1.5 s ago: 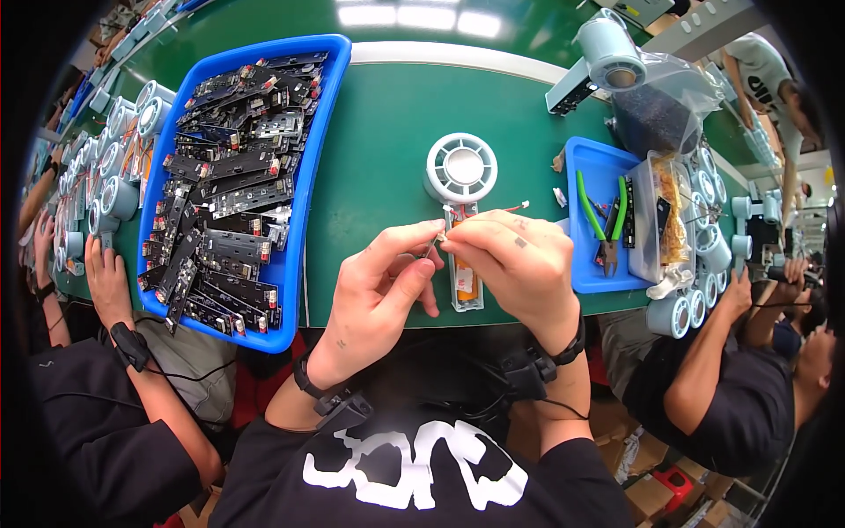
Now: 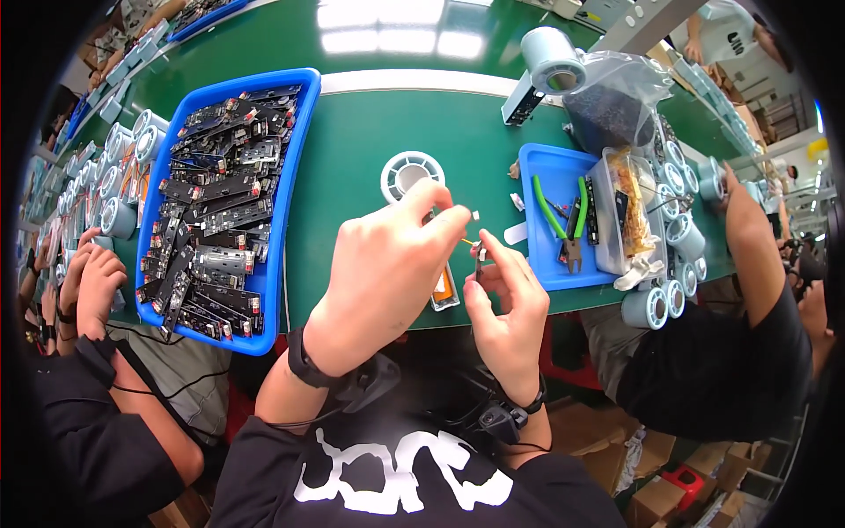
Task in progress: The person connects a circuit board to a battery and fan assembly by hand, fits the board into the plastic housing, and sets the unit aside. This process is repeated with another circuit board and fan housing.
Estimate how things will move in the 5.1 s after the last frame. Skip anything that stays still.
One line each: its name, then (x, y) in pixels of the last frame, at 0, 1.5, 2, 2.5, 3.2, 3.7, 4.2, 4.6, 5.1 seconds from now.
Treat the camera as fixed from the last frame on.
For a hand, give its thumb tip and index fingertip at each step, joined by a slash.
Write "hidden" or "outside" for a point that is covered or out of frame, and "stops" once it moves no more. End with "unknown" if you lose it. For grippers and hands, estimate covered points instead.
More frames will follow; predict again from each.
black circuit board: (479, 260) (473, 235) (459, 240) (450, 242) (462, 240) (470, 254) (460, 263) (453, 259) (449, 257)
left hand: (446, 234)/(454, 207) (444, 238)/(447, 224) (439, 240)/(434, 232) (431, 243)/(429, 237) (394, 234)/(394, 222) (432, 253)/(434, 237) (432, 255)/(434, 244) (430, 254)/(426, 247) (424, 257)/(427, 256)
right hand: (466, 284)/(482, 229) (462, 257)/(476, 215) (453, 256)/(458, 230) (445, 257)/(448, 233) (450, 263)/(460, 223) (460, 271)/(475, 235) (452, 281)/(460, 248) (447, 275)/(450, 244) (447, 268)/(445, 247)

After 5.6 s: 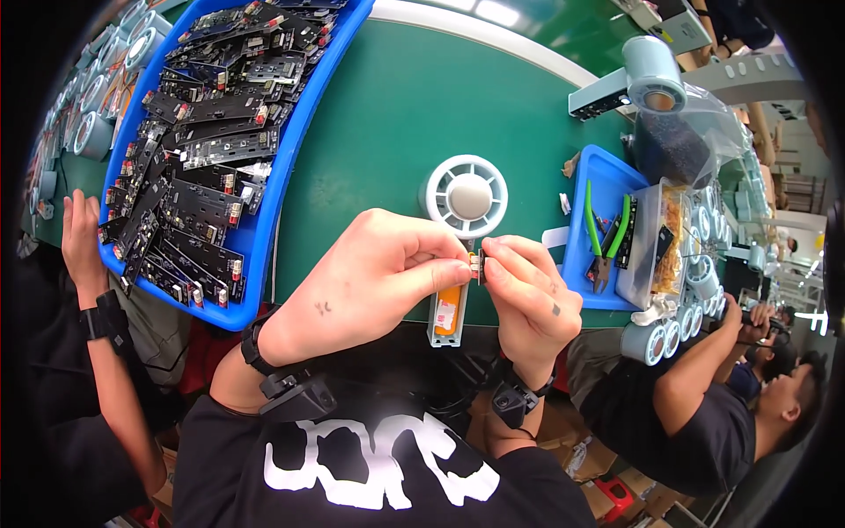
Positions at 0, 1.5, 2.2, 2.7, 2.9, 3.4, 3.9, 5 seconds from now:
black circuit board: (482, 267) (470, 286) (472, 288) (468, 288) (477, 292) (484, 293) (485, 290) (491, 283)
left hand: (465, 270)/(463, 272) (442, 273)/(439, 264) (443, 272)/(443, 261) (442, 277)/(448, 255) (440, 282)/(461, 256) (451, 294)/(474, 262) (455, 290)/(473, 261) (452, 282)/(455, 263)
right hand: (476, 279)/(480, 259) (461, 314)/(468, 264) (456, 315)/(470, 266) (470, 317)/(467, 265) (477, 323)/(474, 269) (492, 316)/(481, 268) (502, 310)/(476, 267) (505, 296)/(477, 258)

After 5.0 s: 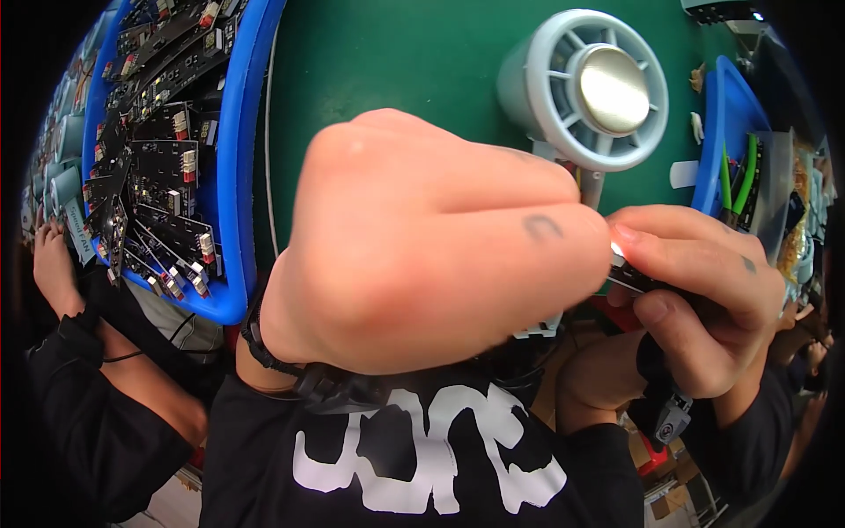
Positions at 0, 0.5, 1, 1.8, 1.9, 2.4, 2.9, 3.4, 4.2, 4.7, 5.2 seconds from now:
light blue fan housing with battery: (574, 161) (574, 161) (574, 161) (576, 151) (575, 153) (568, 162) (560, 161) (569, 159) (545, 154) (573, 124) hidden
black circuit board: (631, 276) (593, 203) (599, 205) (583, 223) (585, 225) (585, 230) (576, 224) (583, 224) (546, 198) (569, 175) (630, 33)
left hand: (559, 264)/(576, 237) (589, 242)/(615, 197) (589, 257)/(686, 239) (543, 253)/(596, 197) (541, 249)/(595, 194) (507, 290)/(579, 214) (497, 304)/(576, 224) (485, 285)/(553, 201) (407, 282)/(472, 211) (355, 289)/(423, 268) (291, 404)/(288, 396)
right hand: (645, 297)/(613, 226) (669, 293)/(666, 199) (690, 316)/(705, 232) (661, 306)/(723, 230) (658, 308)/(728, 232) (654, 320)/(713, 267) (629, 314)/(671, 249) (611, 330)/(669, 258) (498, 255)/(540, 196) (533, 227)/(633, 157) unknown

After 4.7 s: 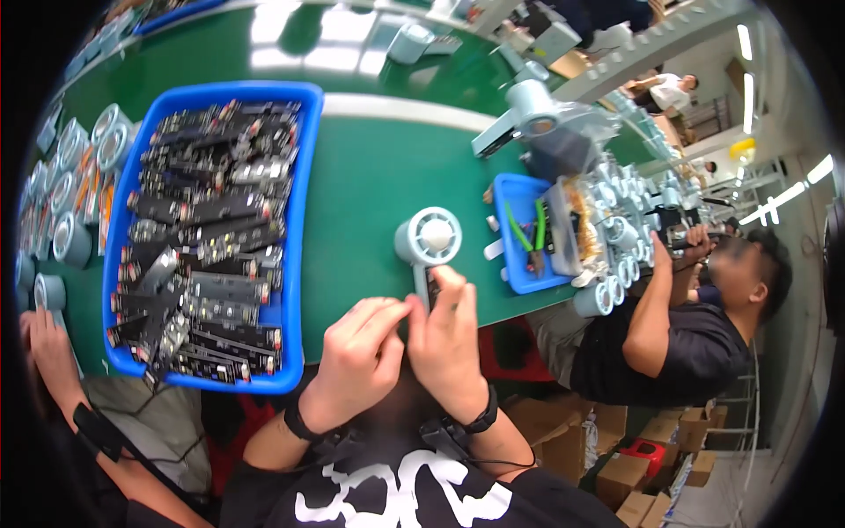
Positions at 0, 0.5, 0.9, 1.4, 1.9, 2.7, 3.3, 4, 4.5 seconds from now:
light blue fan housing with battery: (426, 264) (339, 83) (353, 37) (443, 57) stops
black circuit board: (433, 288) (441, 209) (447, 144) (454, 73) (454, 73) (454, 73) (454, 73) (454, 73) hidden
light blue fan housing with battery: hidden hidden (84, 230) (84, 230) (87, 245) (73, 170) (419, 204) (370, 288) (415, 234)
light blue fan housing with battery: hidden hidden (53, 213) (53, 213) (61, 230) hidden (380, 183) (418, 160) (451, 163)
left hand: (384, 328)/(405, 307) (369, 385)/(376, 363) (384, 413)/(378, 408) (383, 423)/(368, 422) (389, 441)/(381, 426) (430, 414)/(415, 414) (413, 383)/(399, 394) (246, 321)/(234, 289) (262, 272)/(253, 257)
right hand: (424, 299)/(438, 269) (305, 119)/(311, 85) (311, 50)/(321, 24) (54, 228)/(47, 163) (53, 213)/(50, 186) unknown

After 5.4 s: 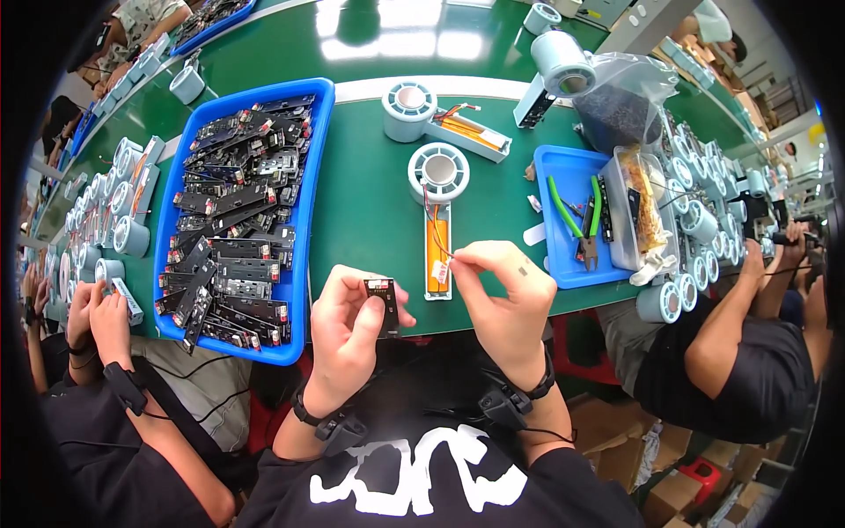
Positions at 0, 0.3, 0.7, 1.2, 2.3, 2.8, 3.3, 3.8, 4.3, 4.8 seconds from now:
black circuit board: (382, 308) (380, 281) (383, 257) (401, 268) (394, 233) (396, 238) (400, 244) (433, 262) (468, 293) (501, 240)
left hand: (374, 293)/(373, 291) (394, 275)/(387, 251) (407, 259)/(412, 230) (417, 262)/(429, 228) (399, 244)/(405, 210) (399, 247)/(406, 217) (401, 252)/(410, 222) (420, 267)/(425, 216) (439, 229)/(473, 203) (453, 268)/(467, 249)
right hand: (455, 264)/(462, 253) (445, 264)/(440, 257) (447, 260)/(443, 245) (444, 228)/(451, 208) (418, 227)/(419, 214) (420, 231)/(417, 217) (424, 241)/(417, 222) (423, 279)/(431, 228) (458, 287)/(462, 266) (502, 257)/(503, 223)

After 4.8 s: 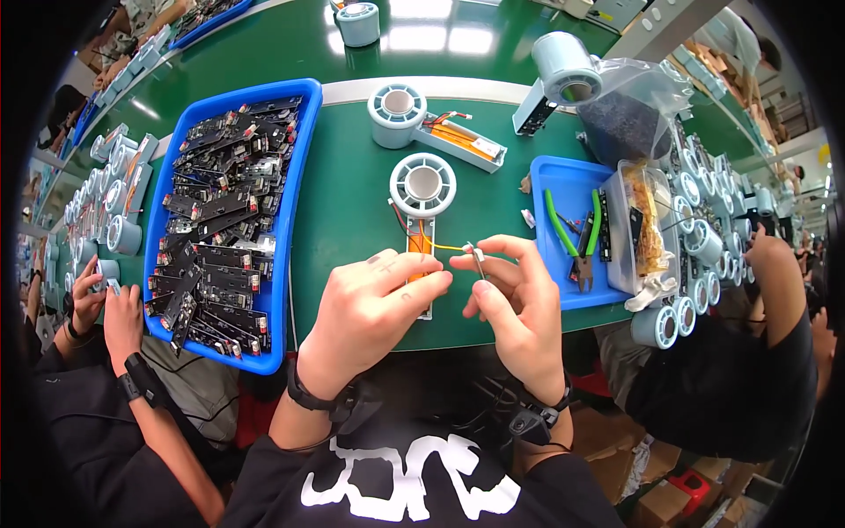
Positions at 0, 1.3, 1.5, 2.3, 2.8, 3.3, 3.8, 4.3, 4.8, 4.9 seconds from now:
black circuit board: (478, 265) (456, 279) (451, 277) (441, 285) (433, 305) (429, 302) (428, 307) (422, 311) (452, 288) (458, 290)
left hand: (427, 292)/(440, 274) (422, 266)/(415, 256) (426, 270)/(418, 262) (406, 283)/(403, 276) (408, 301)/(400, 294) (407, 301)/(397, 293) (405, 308)/(397, 293) (398, 312)/(386, 299) (369, 264)/(359, 261) (384, 261)/(377, 259)
right hand: (478, 285)/(481, 247) (446, 294)/(451, 254) (439, 293)/(444, 261) (439, 301)/(434, 274) (428, 311)/(425, 294) (421, 313)/(419, 292) (416, 325)/(417, 299) (421, 331)/(408, 302) (445, 315)/(445, 273) (448, 313)/(452, 272)

